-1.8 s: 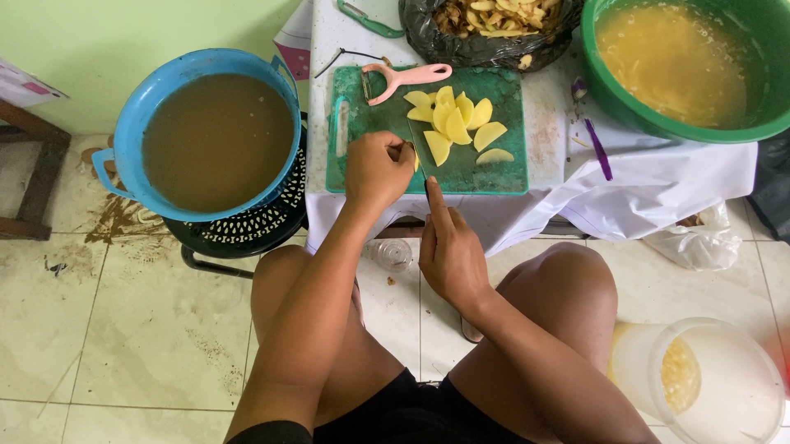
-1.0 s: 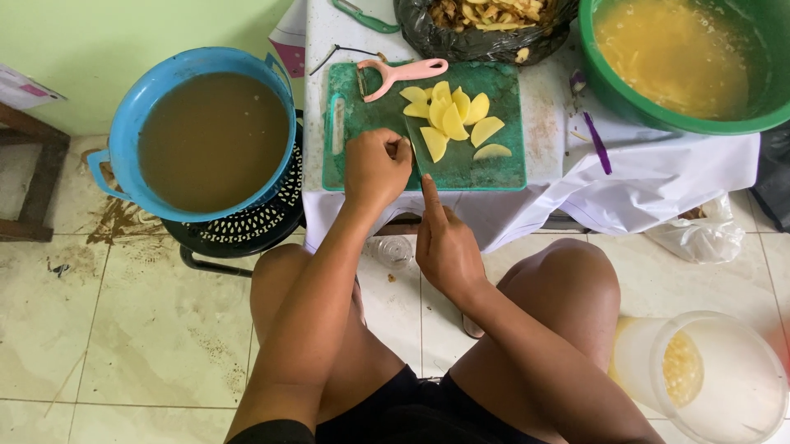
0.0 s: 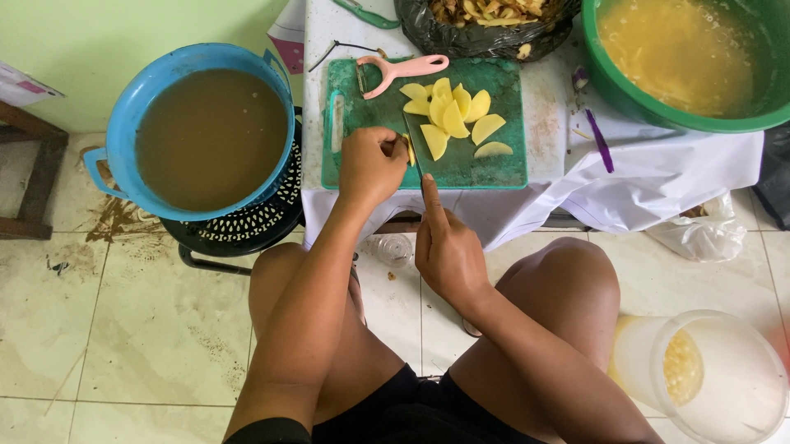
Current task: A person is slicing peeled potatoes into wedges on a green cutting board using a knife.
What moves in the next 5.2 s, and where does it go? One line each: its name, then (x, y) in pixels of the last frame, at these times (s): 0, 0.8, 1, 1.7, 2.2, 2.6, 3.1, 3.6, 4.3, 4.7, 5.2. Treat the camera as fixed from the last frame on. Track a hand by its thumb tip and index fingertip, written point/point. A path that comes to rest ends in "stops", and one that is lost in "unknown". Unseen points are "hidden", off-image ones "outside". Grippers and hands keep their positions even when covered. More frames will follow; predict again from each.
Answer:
black-handled kitchen knife: (418, 168) (416, 168) (420, 176) (423, 154) (461, 130) (442, 139) (444, 132) (519, 108) (550, 123) (451, 165) (441, 159)
small peeled potato piece: (407, 149) (405, 147) (406, 148) (396, 120) (395, 114) (395, 114) hidden hidden hidden hidden hidden
peeled potato wedge: hidden hidden hidden hidden hidden hidden hidden hidden (474, 64) (376, 124) (369, 151)
left hand: (400, 146)/(400, 141) (400, 143)/(403, 143) (400, 142)/(405, 142) (399, 128)/(393, 122) (402, 120)/(393, 101) (416, 111)/(389, 84) (437, 110)/(403, 79) (465, 118)/(457, 96) (470, 74)/(477, 55) (373, 134)/(382, 122) (364, 155)/(373, 149)
right hand: (431, 223)/(426, 179) (428, 223)/(423, 176) (437, 230)/(429, 186) (437, 198)/(417, 165) (478, 175)/(455, 141) (465, 182)/(440, 154) (465, 171)/(441, 144) (520, 147)/(532, 105) (557, 158)/(564, 128) (468, 199)/(465, 175) (455, 184)/(448, 159)

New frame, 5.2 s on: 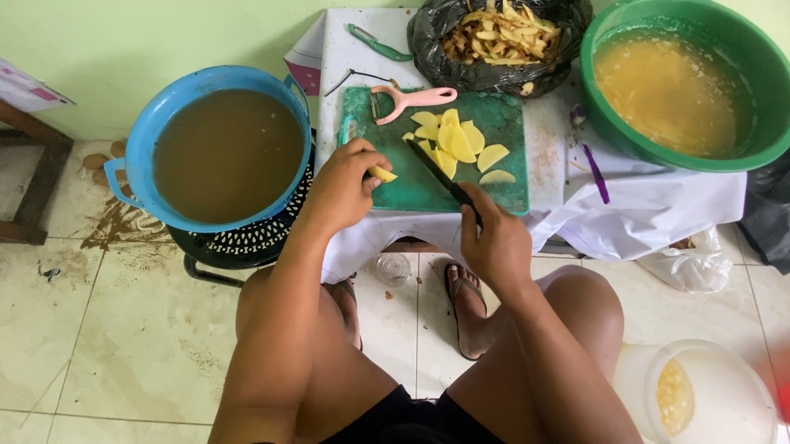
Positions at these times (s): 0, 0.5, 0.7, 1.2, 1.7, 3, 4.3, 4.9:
black-handled kitchen knife: (451, 185) (455, 178) (438, 188) (419, 190) (417, 191) (409, 190) (407, 189) (403, 184)
peeled potato wedge: (381, 174) (400, 170) stops
left hand: (377, 177)/(386, 173) (379, 165)/(406, 147) (392, 157)/(395, 153) (399, 166)/(399, 164) (395, 165)/(394, 182) (392, 163)/(398, 171) (390, 165)/(392, 184) (391, 163)/(392, 181)
right hand: (463, 209)/(457, 185) (462, 216)/(463, 184) (446, 231)/(446, 190) (428, 245)/(427, 199) (422, 252)/(425, 202) (413, 244)/(413, 196) (410, 250)/(413, 199) (407, 241)/(410, 194)

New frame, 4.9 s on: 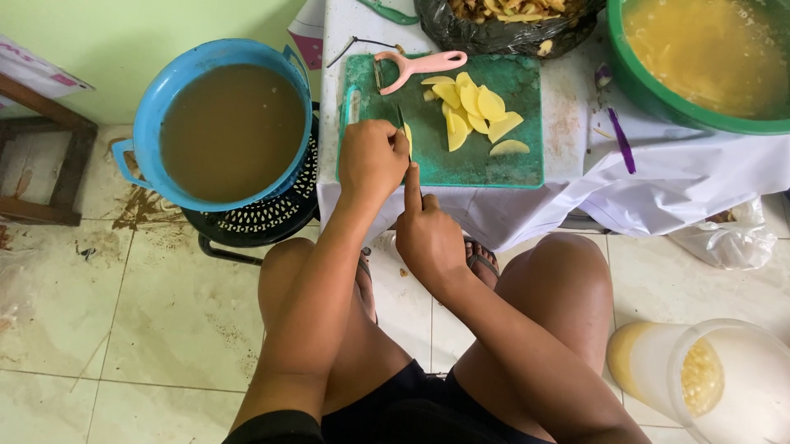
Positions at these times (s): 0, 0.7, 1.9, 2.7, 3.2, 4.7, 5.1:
black-handled kitchen knife: (409, 158) (462, 149) (480, 138) (426, 165) (433, 160) (427, 158) (425, 159)
left hand: (395, 136)/(396, 155) (424, 130)/(429, 126) (418, 94)/(415, 68) (406, 137)/(411, 130) (412, 138)/(416, 131) (402, 149)/(409, 135) (405, 148)/(409, 134)
right hand: (413, 217)/(415, 168) (472, 199)/(457, 156) (482, 186)/(490, 143) (432, 206)/(431, 166) (442, 208)/(441, 165) (436, 212)/(435, 166) (429, 213)/(432, 164)

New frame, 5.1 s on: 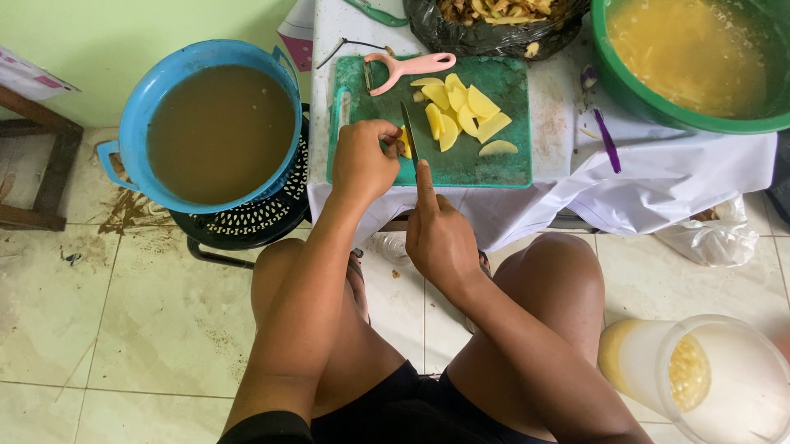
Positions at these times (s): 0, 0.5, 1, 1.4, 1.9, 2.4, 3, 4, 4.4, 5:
black-handled kitchen knife: (415, 158) (410, 157) (415, 177) (452, 165) (455, 164) (459, 158) (421, 172) (408, 164) (408, 160) (441, 150)
left hand: (395, 148)/(399, 134) (396, 146)/(399, 135) (395, 145)/(397, 132) (399, 145)/(407, 110) (435, 130)/(439, 118) (393, 147)/(411, 122) (401, 138)/(394, 139) (387, 141)/(390, 164) (389, 141)/(395, 159) (428, 136)/(429, 125)
right hand: (419, 212)/(421, 163) (413, 213)/(416, 163) (429, 238)/(425, 191) (467, 212)/(447, 172) (470, 207)/(449, 172) (471, 200)/(470, 159) (429, 214)/(427, 175) (418, 223)/(414, 174) (417, 216)/(416, 166) (458, 203)/(439, 156)

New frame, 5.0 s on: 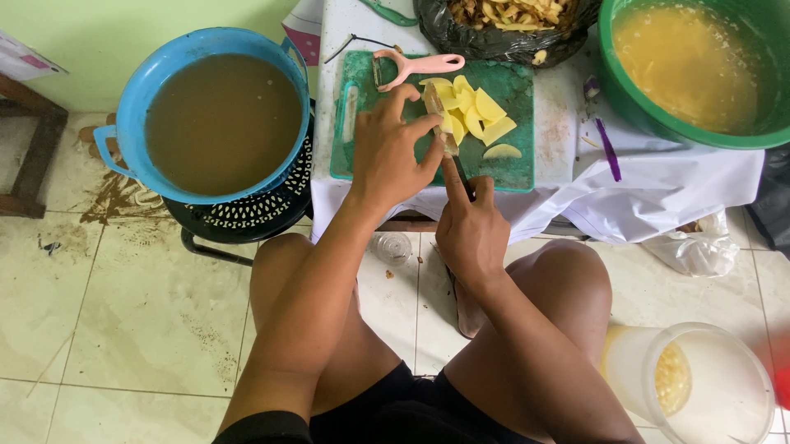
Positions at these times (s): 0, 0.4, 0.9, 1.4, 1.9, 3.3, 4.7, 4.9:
black-handled kitchen knife: (451, 150) (448, 150) (415, 156) (411, 158) (408, 157) (447, 166) (492, 170) (517, 163)
left hand: (439, 135)/(440, 124) (434, 107)/(439, 78) (394, 140)/(400, 143) (390, 143)/(397, 143) (392, 141)/(397, 140) (397, 142)/(392, 128) (418, 102)/(424, 85) (394, 89)/(401, 76)
right hand: (464, 203)/(448, 156) (454, 198)/(457, 157) (425, 214)/(422, 167) (420, 218)/(418, 169) (415, 218)/(412, 168) (460, 213)/(451, 175) (509, 199)/(501, 170) (540, 191)/(532, 166)

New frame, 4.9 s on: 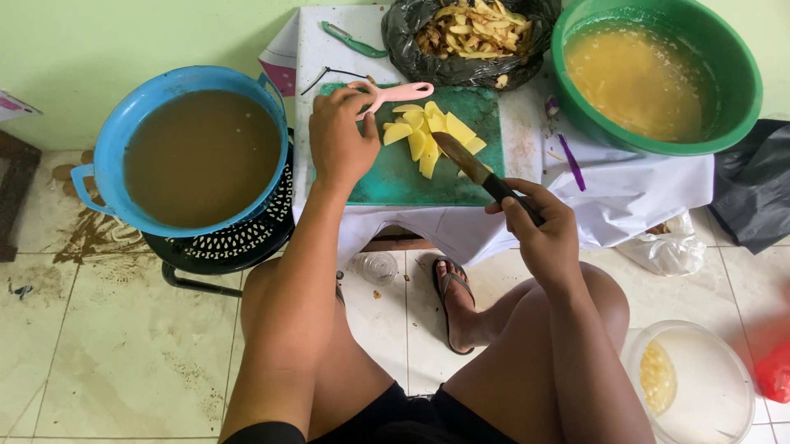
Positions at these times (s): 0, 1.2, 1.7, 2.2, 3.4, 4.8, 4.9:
black-handled kitchen knife: (486, 180) (496, 158) (504, 172) (479, 159) (493, 119) (531, 107) (528, 109)
pink vegetable peeler: (386, 95) (468, 9) (461, 12) stops
pile of yellow potato slices: (428, 136) (428, 136) (428, 136) (428, 136) (428, 104) stops
left hand: (368, 117)/(374, 105) (461, 9)/outside (416, 71)/(423, 73) (403, 61)/(420, 83) (400, 71)/(409, 97) (454, 107)/(444, 96) (450, 107)/(444, 96)
right hand: (509, 205)/(501, 182) (523, 181)/(510, 168) (534, 181)/(529, 167) (504, 155)/(498, 147) (523, 120)/(513, 112) (537, 135)/(536, 132) (534, 136)/(533, 134)

